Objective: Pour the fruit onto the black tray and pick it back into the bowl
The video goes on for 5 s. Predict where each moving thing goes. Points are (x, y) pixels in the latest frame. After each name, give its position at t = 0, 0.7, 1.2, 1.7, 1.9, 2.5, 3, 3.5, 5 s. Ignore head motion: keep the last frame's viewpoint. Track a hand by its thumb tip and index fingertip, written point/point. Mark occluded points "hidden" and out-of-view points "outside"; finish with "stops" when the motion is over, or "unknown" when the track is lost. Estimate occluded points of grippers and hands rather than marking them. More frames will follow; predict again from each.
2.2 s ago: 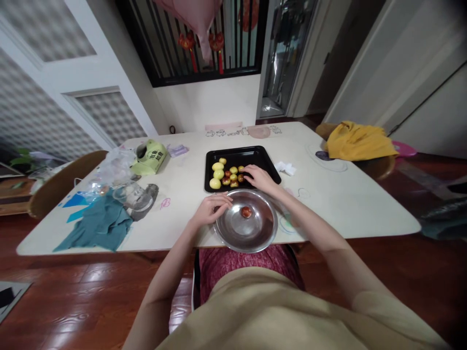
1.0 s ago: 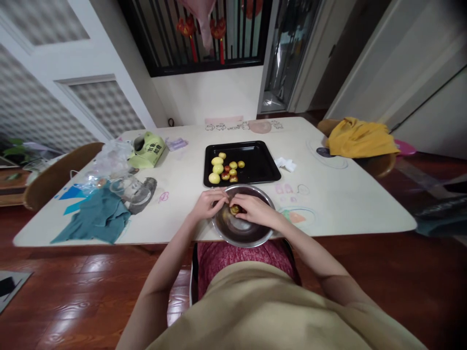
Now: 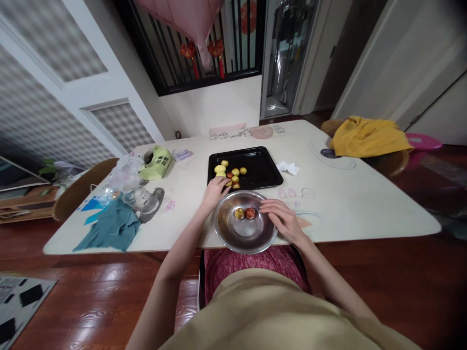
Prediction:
yellow speckled jujube: (228, 184) (226, 180) (235, 213) (234, 221) stops
yellow and red jujube: (236, 186) (236, 186) (236, 186) (236, 186) (236, 186) (236, 186) (236, 186) (235, 184) (251, 221)
left hand: (230, 185)/(232, 182) (231, 183)/(229, 175) (235, 218)/(241, 211) (233, 222)/(236, 221) (234, 223)/(235, 220) (237, 215)/(235, 214) (233, 213)/(237, 219) stops
right hand: (268, 212)/(259, 213) (272, 213)/(260, 217) (272, 213)/(260, 218) (273, 213)/(261, 218) (272, 213)/(261, 218) (273, 213)/(262, 218) (255, 187)/(250, 189) (237, 186)/(232, 188) (259, 215)/(255, 218)

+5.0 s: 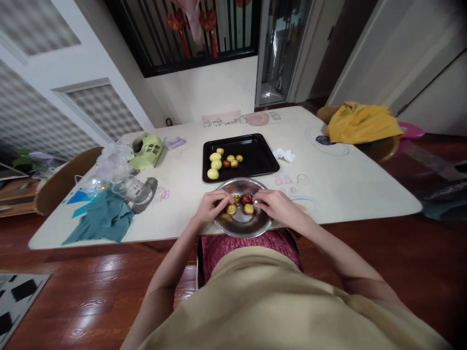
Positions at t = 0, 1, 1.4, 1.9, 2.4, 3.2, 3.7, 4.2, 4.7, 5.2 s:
dark red jujube: (226, 163) (227, 161) (234, 188) (238, 209) (238, 210) (236, 218) stops
small yellow jujube: (233, 162) (233, 162) (233, 162) (233, 162) (233, 162) (233, 162) (234, 165) (242, 168) (240, 204) (239, 208)
left hand: (230, 198)/(233, 206) (229, 166)/(229, 160) (236, 195)/(236, 186) (237, 216)/(241, 208) (239, 219)/(242, 210) (231, 194)/(232, 201) (233, 203)/(238, 208) (233, 204)/(239, 210) (230, 203)/(235, 210) (231, 203)/(233, 211)
right hand: (256, 202)/(252, 205) (269, 199)/(258, 203) (269, 200)/(259, 204) (269, 199)/(259, 205) (269, 199)/(258, 205) (248, 172)/(244, 170) (236, 168)/(231, 165) (242, 174)/(239, 167) (240, 209)/(235, 204) (242, 210)/(234, 208)

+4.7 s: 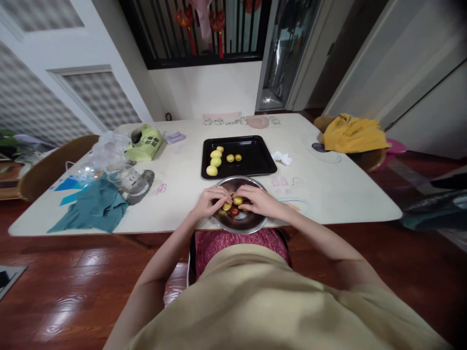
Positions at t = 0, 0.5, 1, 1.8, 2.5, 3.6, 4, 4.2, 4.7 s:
yellow-green jujube: (239, 157) (239, 157) (239, 157) (240, 160) (238, 163) (251, 199) stops
left hand: (229, 199)/(232, 206) (229, 199)/(231, 208) (229, 199)/(231, 207) (229, 199)/(231, 208) (229, 199)/(231, 208) (229, 199)/(231, 208) (230, 199)/(231, 208) (227, 183)/(229, 190) (231, 159)/(236, 155)
right hand: (237, 206)/(232, 201) (238, 208)/(231, 205) (243, 166)/(237, 164) (240, 164)/(237, 161) (238, 168)/(235, 162) (251, 202)/(246, 200) (247, 202)/(246, 202) (255, 204)/(251, 205) (261, 202)/(250, 205)

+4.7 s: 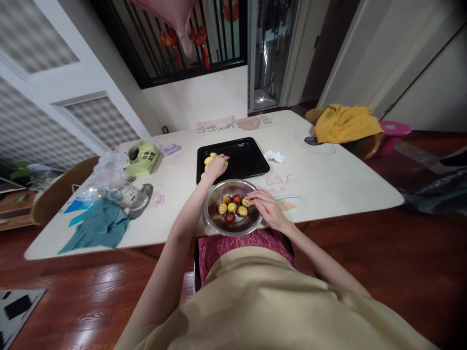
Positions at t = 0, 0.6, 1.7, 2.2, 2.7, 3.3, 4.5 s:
round yellow-green jujube: (225, 163) (226, 166) (237, 219) stops
small oval yellow fruit: (213, 155) (213, 155) (213, 155) (213, 155) (213, 155) (213, 154) (249, 202)
left hand: (225, 164)/(230, 159) (229, 172)/(231, 164) (239, 227)/(245, 218) (232, 208)/(234, 205) (224, 200)/(229, 200) stops
right hand: (255, 203)/(246, 207) (256, 203)/(246, 208) (256, 203)/(247, 209) (256, 202)/(246, 208) (252, 185)/(245, 190) (219, 160)/(210, 153) (248, 207)/(242, 200)

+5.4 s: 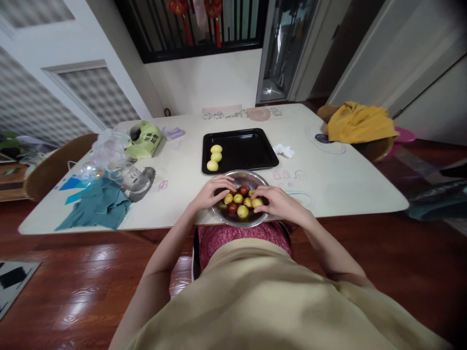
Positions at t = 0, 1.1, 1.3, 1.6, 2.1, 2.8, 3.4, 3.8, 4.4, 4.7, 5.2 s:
yellow lemon: (216, 157) (216, 157) (216, 157) (216, 157) (216, 157) (218, 156) (234, 152) (247, 181) stops
left hand: (231, 193)/(237, 193) (231, 192)/(237, 193) (232, 192)/(236, 193) (232, 192)/(237, 193) (232, 192)/(237, 194) (231, 192)/(237, 194) (232, 192)/(237, 194) (232, 192)/(237, 194) (231, 192)/(237, 192) (219, 173)/(223, 170) (217, 167)/(217, 159)
right hand: (252, 211)/(250, 203) (266, 191)/(252, 197) (267, 191)/(252, 197) (267, 191)/(252, 197) (251, 161)/(245, 163) (223, 161)/(213, 154) (235, 160)/(230, 150) (248, 189)/(239, 178) (249, 187)/(241, 177) (261, 189)/(255, 181) (269, 189)/(255, 186)

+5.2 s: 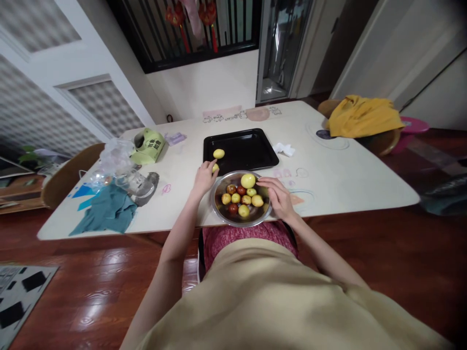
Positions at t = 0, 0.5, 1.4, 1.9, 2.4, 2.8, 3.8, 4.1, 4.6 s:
yellow lemon: (248, 181) (248, 181) (248, 181) (248, 181) (248, 181) (248, 181) (252, 183) (252, 190) (252, 190)
yellow lemon: (215, 168) (214, 167) (235, 187) stops
yellow lemon: (219, 154) (219, 154) (219, 154) (219, 154) (219, 153) (223, 160) (238, 202) stops
left hand: (217, 169)/(218, 161) (216, 170)/(217, 161) (239, 194)/(241, 181) (232, 179)/(234, 170) (223, 159)/(225, 150) (230, 166)/(228, 153) (244, 210)/(248, 200) (244, 210)/(245, 198) (236, 197)/(237, 186)
right hand: (269, 189)/(255, 186) (269, 189)/(255, 187) (269, 189)/(256, 187) (269, 189)/(255, 187) (268, 189)/(255, 188) (268, 189)/(255, 187) (249, 189)/(242, 179) (247, 199)/(245, 184) (257, 189)/(252, 178)

